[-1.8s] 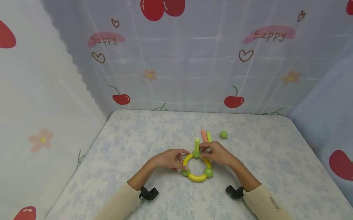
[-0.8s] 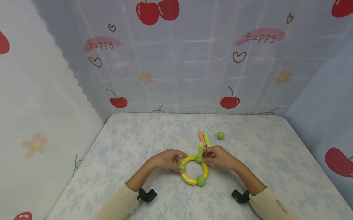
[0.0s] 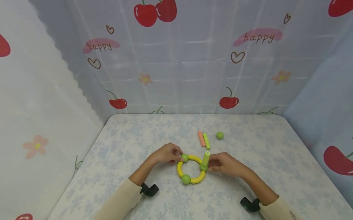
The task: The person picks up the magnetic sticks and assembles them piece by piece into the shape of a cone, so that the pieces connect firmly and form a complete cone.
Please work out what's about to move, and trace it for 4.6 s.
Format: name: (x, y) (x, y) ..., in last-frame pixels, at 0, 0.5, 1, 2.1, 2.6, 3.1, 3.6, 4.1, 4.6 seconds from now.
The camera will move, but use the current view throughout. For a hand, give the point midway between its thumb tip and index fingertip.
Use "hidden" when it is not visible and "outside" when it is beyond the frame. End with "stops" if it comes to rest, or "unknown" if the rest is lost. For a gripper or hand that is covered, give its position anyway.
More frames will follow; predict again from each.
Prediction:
light green magnetic stick: (206, 158) (204, 166) stops
light green magnetic stick: (206, 141) (206, 141) (206, 141) (207, 140) (208, 141) (206, 141) (203, 142) (199, 142) (193, 145)
right hand: (209, 168) (208, 174) (210, 157) (208, 138) (208, 140) (206, 140) (203, 142) (200, 143) (194, 146)

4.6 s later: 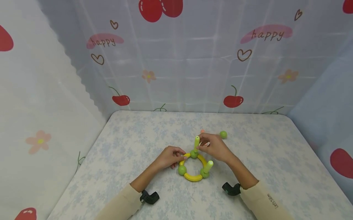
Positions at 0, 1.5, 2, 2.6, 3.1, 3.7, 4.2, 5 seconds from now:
light green magnetic stick: (208, 167) (209, 167) (206, 172) (195, 172) (189, 170) (182, 167) stops
light green magnetic stick: (196, 144) (196, 146) (200, 147) (207, 152) (211, 158) (208, 165) stops
left hand: (189, 156) (188, 164) (186, 162) (186, 158) (191, 154) (193, 154) (186, 159) (187, 159)
right hand: (197, 146) (200, 152) (204, 155) (211, 160) (215, 165) (213, 171) (212, 150) (205, 138)

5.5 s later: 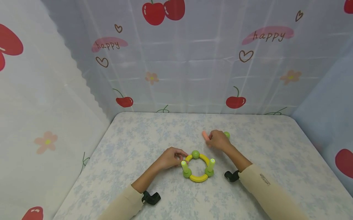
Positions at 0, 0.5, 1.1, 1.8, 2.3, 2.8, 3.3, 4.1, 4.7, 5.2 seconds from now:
pink magnetic stick: (206, 138) (205, 139) (203, 140) (198, 144) stops
green magnetic ball: (227, 135) (227, 135) (227, 135) (227, 135) (227, 135) (227, 135) (227, 135) (223, 137) (215, 139) (207, 136)
right hand: (210, 142) (208, 142) (205, 142) (198, 147) (197, 149) (210, 139) (224, 129) (224, 137) (216, 139) (209, 136)

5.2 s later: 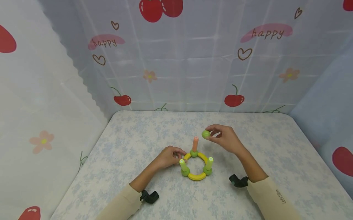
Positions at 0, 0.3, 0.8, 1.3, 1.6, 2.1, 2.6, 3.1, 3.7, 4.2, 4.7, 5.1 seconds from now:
light green magnetic stick: (183, 165) (183, 165) (183, 165) (183, 165) (183, 165) (187, 163) (189, 159) stops
light green magnetic stick: (210, 163) (210, 163) (210, 163) (210, 163) (210, 163) (210, 163) (210, 163) (210, 163) (210, 163) (210, 163) (207, 163) (203, 160)
green magnetic ball: (206, 134) (203, 132) (198, 134) (198, 134) (198, 135) (198, 136) (196, 141) (195, 146) stops
left hand: (188, 158) (188, 158) (188, 158) (184, 156) (183, 163) (188, 166) (190, 163) (190, 163) (190, 163) (189, 161) stops
right hand: (208, 135) (205, 133) (201, 134) (201, 133) (201, 133) (200, 135) (198, 140) (197, 145) (197, 148) (203, 147) (208, 159) (204, 159)

